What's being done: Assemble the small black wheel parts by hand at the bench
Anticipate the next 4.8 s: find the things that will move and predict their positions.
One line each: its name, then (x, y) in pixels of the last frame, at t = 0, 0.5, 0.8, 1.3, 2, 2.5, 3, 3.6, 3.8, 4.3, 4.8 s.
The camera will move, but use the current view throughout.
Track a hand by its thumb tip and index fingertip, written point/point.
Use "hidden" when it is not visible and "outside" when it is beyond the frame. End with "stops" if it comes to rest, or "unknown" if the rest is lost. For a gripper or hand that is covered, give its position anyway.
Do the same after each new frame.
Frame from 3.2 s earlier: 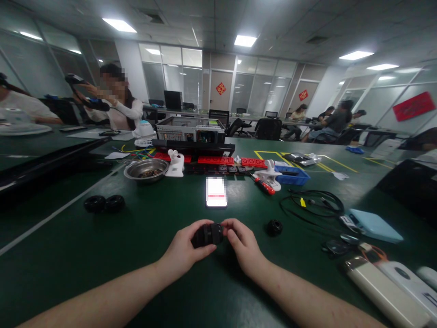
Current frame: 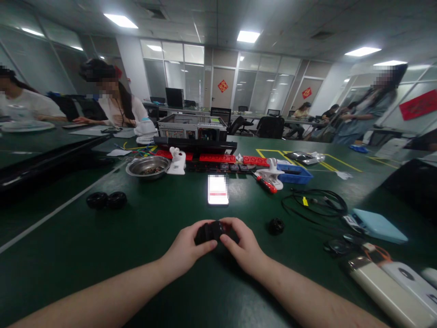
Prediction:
left hand: (215, 239)/(216, 224) (214, 242)/(215, 222) (215, 243)/(216, 221) (214, 240)/(215, 229) (212, 234)/(213, 227) (215, 243)/(216, 221) (209, 228)/(210, 228) (213, 236)/(216, 223) (210, 229)/(213, 231) (215, 244)/(216, 222) (209, 228)/(213, 229)
right hand: (222, 236)/(220, 225) (226, 228)/(222, 228) (222, 230)/(221, 234) (219, 247)/(219, 222) (219, 247)/(217, 227) (223, 227)/(222, 238) (219, 244)/(214, 222) (220, 235)/(217, 228) (218, 244)/(214, 223) (223, 227)/(224, 239) (220, 244)/(212, 222)

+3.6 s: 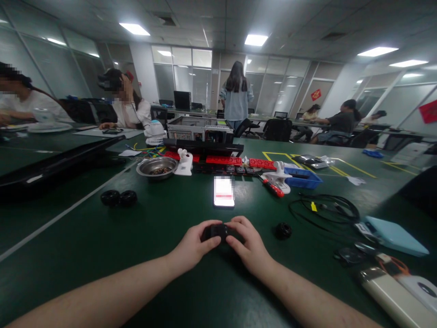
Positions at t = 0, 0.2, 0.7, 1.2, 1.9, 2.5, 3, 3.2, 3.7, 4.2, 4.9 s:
left hand: (220, 237)/(222, 225) (217, 230)/(219, 232) (221, 246)/(222, 224) (216, 229)/(219, 230) (222, 244)/(222, 222) (219, 239)/(220, 224) (220, 241)/(221, 221) (215, 229)/(219, 229) (220, 247)/(222, 226) (215, 226)/(218, 224) (223, 248)/(222, 226)
right hand: (227, 237)/(223, 229) (225, 246)/(220, 224) (230, 228)/(230, 240) (226, 245)/(219, 223) (228, 234)/(227, 231) (229, 238)/(227, 222) (228, 239)/(226, 228) (225, 249)/(222, 231) (234, 235)/(231, 220) (225, 246)/(223, 228) (232, 234)/(228, 226)

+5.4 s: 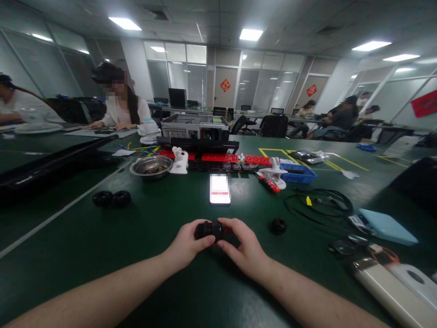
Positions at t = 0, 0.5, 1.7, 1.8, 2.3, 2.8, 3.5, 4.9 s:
left hand: (216, 236)/(215, 227) (218, 243)/(217, 221) (214, 232)/(216, 227) (213, 230)/(215, 227) (217, 241)/(217, 219) (216, 238)/(215, 219) (214, 232)/(214, 222) (219, 245)/(219, 222)
right hand: (221, 243)/(219, 222) (223, 231)/(223, 231) (220, 242)/(221, 226) (219, 245)/(220, 224) (223, 229)/(224, 236) (223, 234)/(220, 222) (219, 245)/(220, 219) (224, 229)/(225, 233)

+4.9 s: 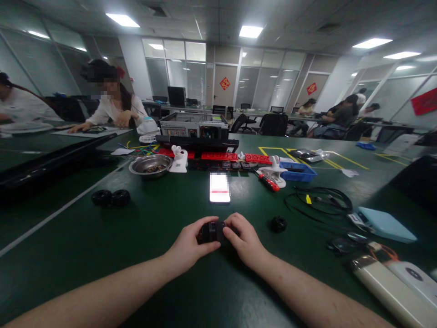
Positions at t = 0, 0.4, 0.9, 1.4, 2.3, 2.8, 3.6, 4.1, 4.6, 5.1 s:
right hand: (223, 228)/(224, 232) (222, 233)/(221, 216) (222, 227)/(225, 233) (225, 225)/(226, 228) (225, 226)/(220, 222) (224, 228)/(221, 228) (222, 226)/(223, 235) (225, 230)/(221, 218) (222, 228)/(220, 228) (227, 225)/(222, 224)

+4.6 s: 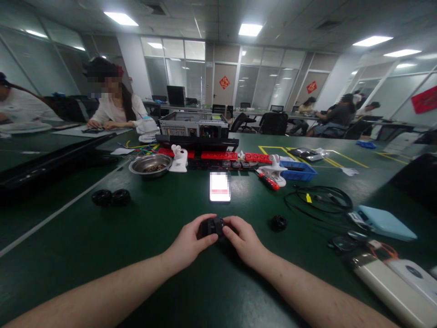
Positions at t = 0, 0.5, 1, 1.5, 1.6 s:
small black wheel assembly: (212, 227) (213, 231) (211, 229) (211, 238) (211, 238)
left hand: (216, 234)/(216, 218) (218, 242)/(218, 220) (213, 228)/(216, 221) (220, 253)/(219, 228) (219, 258)/(218, 229)
right hand: (223, 228)/(220, 227) (227, 224)/(223, 223) (221, 236)/(219, 222) (217, 247)/(208, 227) (216, 248)/(208, 228)

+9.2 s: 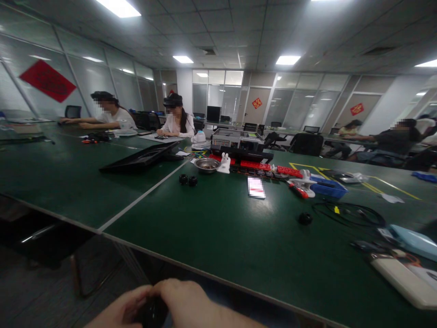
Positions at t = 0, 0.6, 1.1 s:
small black wheel assembly: (154, 312) (175, 185) (179, 185)
left hand: outside/(165, 293) (183, 188)/(178, 182) (185, 184)/(178, 181)
right hand: outside/(151, 300) (255, 252)/(248, 245) (318, 236)/(309, 237)

